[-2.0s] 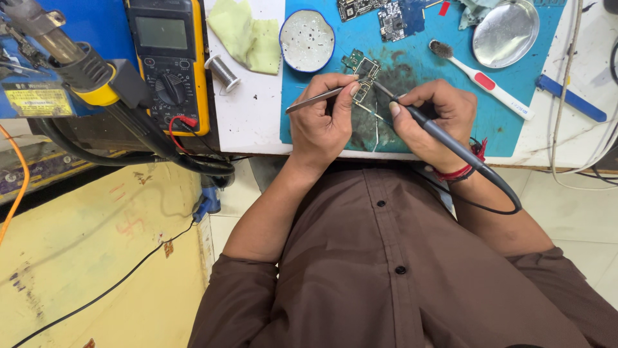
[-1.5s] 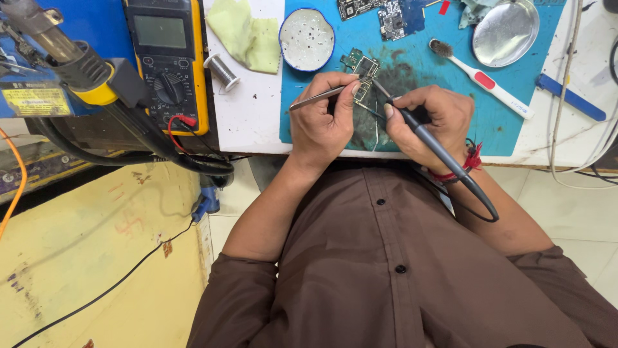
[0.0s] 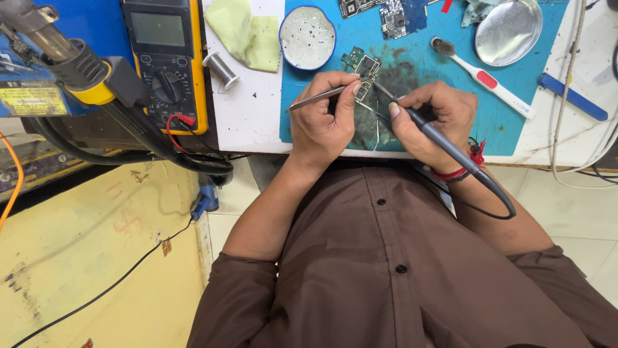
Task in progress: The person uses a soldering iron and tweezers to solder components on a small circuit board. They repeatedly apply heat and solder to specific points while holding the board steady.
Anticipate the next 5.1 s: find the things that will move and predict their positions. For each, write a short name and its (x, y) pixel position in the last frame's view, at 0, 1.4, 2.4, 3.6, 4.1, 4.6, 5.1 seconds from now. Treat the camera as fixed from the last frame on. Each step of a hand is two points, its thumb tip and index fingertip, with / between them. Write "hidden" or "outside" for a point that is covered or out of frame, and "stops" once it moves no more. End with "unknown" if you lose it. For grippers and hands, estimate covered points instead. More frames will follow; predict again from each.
soldering iron: (437, 137) (449, 117) (444, 114) (459, 109) (452, 114) (453, 108) (399, 114)
metal tweezers: (323, 95) (304, 92) (318, 112) hidden hidden hidden (272, 154)
left hand: (357, 83)/(352, 78) (337, 79)/(333, 72) (349, 99)/(344, 94) unknown
right hand: (396, 105)/(407, 103) (407, 97)/(415, 88) (397, 94)/(401, 96) (417, 87)/(419, 77) (408, 94)/(409, 85) (408, 86)/(409, 77) (363, 113)/(390, 64)

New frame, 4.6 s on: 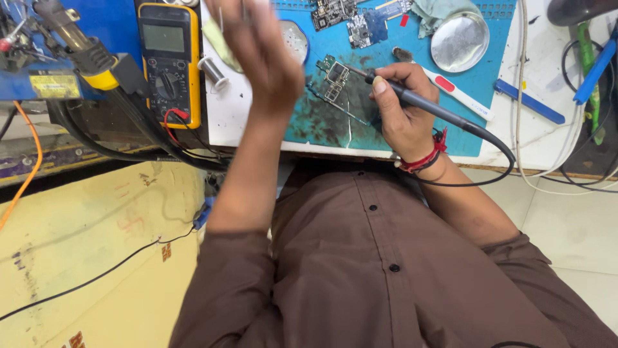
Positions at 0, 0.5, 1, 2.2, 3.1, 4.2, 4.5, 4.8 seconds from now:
soldering iron: (418, 101) (372, 106) (373, 112) (404, 112) (415, 112) stops
metal tweezers: hidden (260, 141) (271, 103) (291, 103) (295, 97) stops
green circuit board with long thin arm: (335, 80) (344, 80) (342, 87) (348, 87) stops
right hand: (378, 81)/(380, 74) (342, 107)/(361, 61) (353, 103)/(354, 72) (373, 85)/(382, 74) (377, 98)/(382, 95) stops

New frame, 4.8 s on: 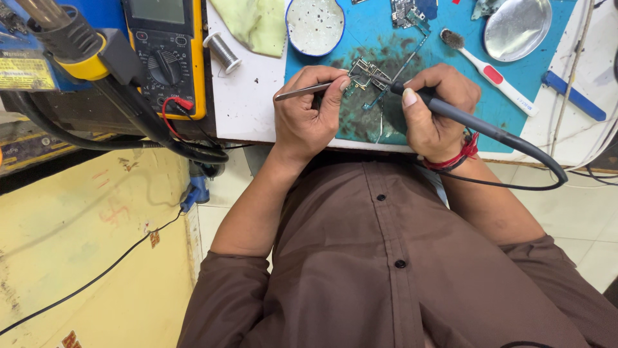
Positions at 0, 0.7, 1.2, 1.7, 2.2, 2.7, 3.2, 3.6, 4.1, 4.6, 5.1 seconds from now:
soldering iron: (450, 112) (449, 106) (449, 106) (451, 111) (451, 112) (452, 111) (459, 109) (440, 59) (437, 36) (435, 34) (412, 18)
metal tweezers: (309, 90) (308, 90) (308, 90) (308, 90) (307, 90) (308, 90) (308, 87) (296, 88) (355, 127) (395, 96) (400, 97)
green circuit board with long thin arm: (369, 74) (369, 74) (369, 74) (369, 74) (369, 74) (369, 74) (369, 74) (369, 74) (375, 79) (379, 59) (384, 56)
left hand: (346, 77)/(343, 75) (346, 78)/(342, 76) (346, 78)/(342, 76) (345, 77)/(341, 75) (345, 77)/(342, 76) (345, 77)/(342, 75) (346, 75)/(342, 73) (315, 80)/(329, 88) (368, 117)/(346, 131) (405, 112)/(372, 96) (398, 103)/(380, 92)
right hand: (408, 91)/(413, 88) (408, 84)/(415, 81) (409, 83)/(416, 81) (410, 94)/(415, 92) (410, 93)/(414, 92) (412, 94)/(416, 92) (420, 83)/(422, 78) (404, 51)/(446, 13) (404, 30)/outside (397, 32)/outside (390, 11)/outside

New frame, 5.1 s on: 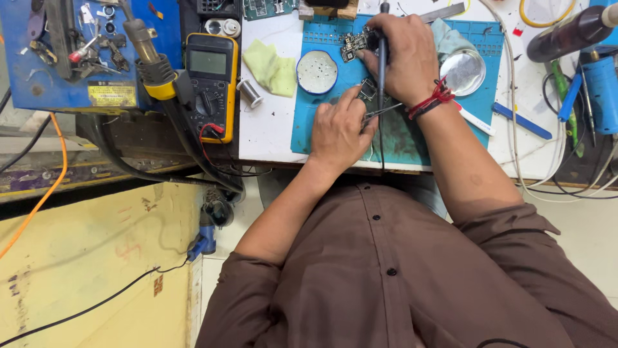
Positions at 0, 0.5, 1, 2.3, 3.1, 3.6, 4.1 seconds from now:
soldering iron: (382, 58) (453, 63) (409, 113) (418, 145) (417, 145) stops
metal tweezers: (380, 112) (378, 89) (307, 148) (324, 104) stops
green circuit board with long thin arm: (367, 90) (367, 63) (366, 51) stops
small black circuit board: (359, 43) (425, 28) (382, 95) (367, 85) stops
left hand: (379, 118)/(364, 109) (359, 92)/(357, 91) (322, 133)/(317, 125) (347, 96)/(347, 96) stops
right hand: (366, 55)/(377, 25) (428, 35)/(451, 22) (381, 110)/(401, 85) (389, 122)/(399, 121) (387, 120)/(396, 119) stops

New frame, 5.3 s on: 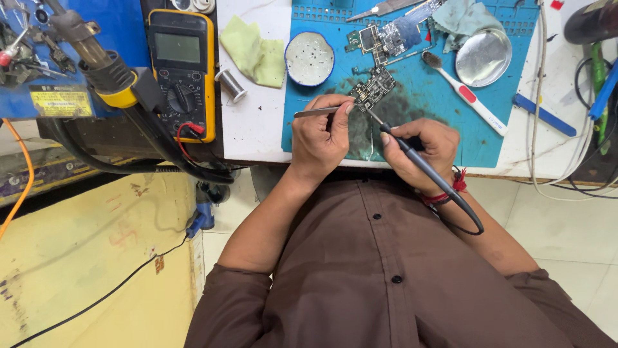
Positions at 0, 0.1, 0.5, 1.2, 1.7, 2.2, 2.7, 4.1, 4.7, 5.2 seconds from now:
soldering iron: (421, 163) (423, 161) (421, 160) (419, 161) (418, 162) (417, 159) (420, 159) (443, 144) (421, 150) (419, 151)
metal tweezers: (323, 111) (323, 110) (323, 110) (323, 110) (323, 110) (324, 110) (324, 110) (277, 125) (284, 92) (285, 88)
left hand: (349, 102)/(349, 100) (349, 103)/(349, 101) (347, 102)/(347, 100) (346, 102)/(346, 102) (348, 102)/(347, 103) (348, 101)/(348, 103) (349, 101)/(348, 99) (304, 115)/(298, 102) (305, 83)/(300, 72) (305, 79)/(302, 70)
right hand: (388, 133)/(399, 132) (390, 132)/(400, 130) (388, 131)/(397, 129) (387, 132)/(395, 129) (387, 133)/(395, 131) (387, 131)/(395, 127) (388, 131)/(396, 128) (414, 138)/(439, 105) (394, 134)/(406, 113) (391, 134)/(402, 113)

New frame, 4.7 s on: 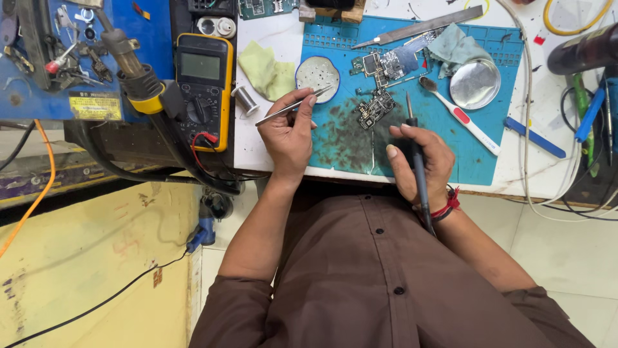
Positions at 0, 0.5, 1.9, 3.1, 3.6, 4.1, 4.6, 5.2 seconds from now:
soldering iron: (418, 161) (416, 162) (416, 174) stops
metal tweezers: (293, 106) (294, 103) (328, 126) stops
left hand: (312, 98)/(308, 89) (313, 95)/(310, 87) (353, 119)/(349, 117) stops
right hand: (393, 147)/(404, 127) (391, 146)/(401, 128) (387, 146)/(394, 142) stops

